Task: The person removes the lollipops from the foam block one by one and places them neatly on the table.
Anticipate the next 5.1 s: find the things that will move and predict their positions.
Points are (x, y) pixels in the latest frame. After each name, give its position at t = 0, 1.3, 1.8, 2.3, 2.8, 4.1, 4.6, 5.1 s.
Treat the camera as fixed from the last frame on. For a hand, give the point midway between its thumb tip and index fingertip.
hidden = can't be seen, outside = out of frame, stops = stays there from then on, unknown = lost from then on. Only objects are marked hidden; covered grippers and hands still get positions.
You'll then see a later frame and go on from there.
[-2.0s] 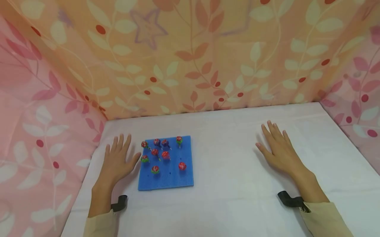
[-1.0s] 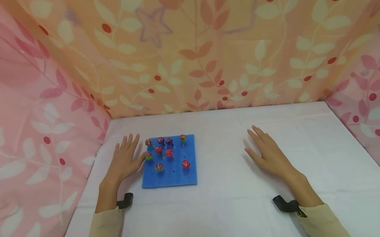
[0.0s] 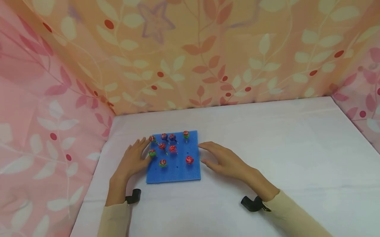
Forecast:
red lollipop: (189, 160) (188, 158) (187, 157) (191, 152) (200, 145) (209, 145) stops
right hand: (200, 156) (186, 161) (187, 159) (189, 154) (199, 148) (209, 148) stops

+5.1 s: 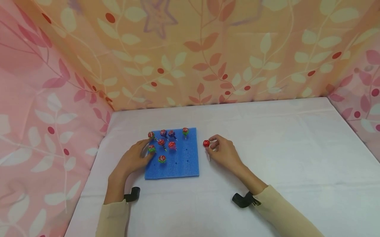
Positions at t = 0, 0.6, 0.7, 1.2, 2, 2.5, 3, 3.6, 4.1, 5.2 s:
pink lollipop: (172, 145) (172, 145) (172, 145) (172, 145) (172, 146) (172, 146) (172, 145) (174, 141) (179, 142) (204, 137)
right hand: (207, 146) (200, 146) (196, 145) (178, 146) (173, 146) (171, 146) (171, 146) (173, 143) (177, 145) (203, 140)

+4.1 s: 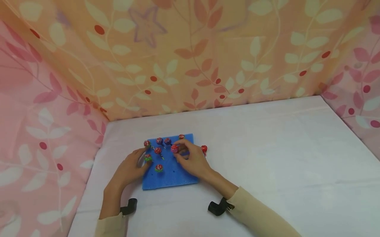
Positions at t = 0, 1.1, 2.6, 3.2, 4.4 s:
pink lollipop: (175, 149) (200, 142) (212, 147) stops
right hand: (173, 151) (199, 145) (212, 149) (210, 150) (208, 139)

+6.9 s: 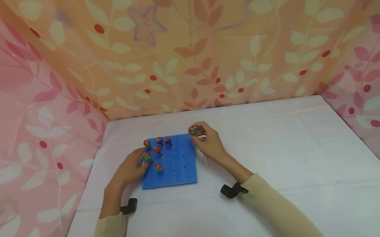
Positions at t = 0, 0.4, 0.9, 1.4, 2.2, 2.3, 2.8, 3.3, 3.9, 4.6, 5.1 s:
green lollipop: (192, 131) (208, 131) (213, 134) (217, 138) (218, 144) stops
right hand: (190, 132) (206, 134) (212, 137) (215, 141) (218, 147) (218, 147) (218, 147) (219, 142) (202, 145) (183, 152) (173, 158)

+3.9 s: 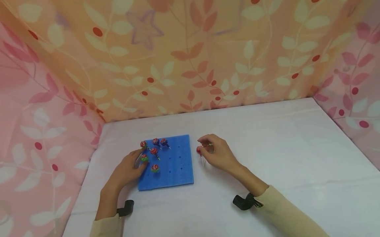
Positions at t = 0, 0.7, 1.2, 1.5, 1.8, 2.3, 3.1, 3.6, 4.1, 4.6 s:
green lollipop: (156, 169) (156, 169) (156, 169) (156, 169) (156, 169) (156, 169) (155, 168) (154, 160) (158, 152) (165, 150)
right hand: (198, 146) (179, 153) (169, 159) (162, 164) (157, 166) (155, 166) (153, 168) (153, 164) (157, 154) (164, 153)

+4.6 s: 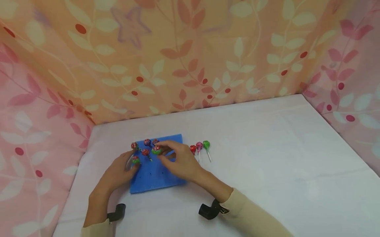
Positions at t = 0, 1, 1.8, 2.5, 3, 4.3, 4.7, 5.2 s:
green lollipop: (157, 150) (203, 139) (213, 143) (215, 144) (216, 144) hidden (216, 144) (216, 144)
right hand: (156, 153) (202, 142) (213, 145) (215, 145) (215, 147) (195, 146) (181, 147) (166, 146)

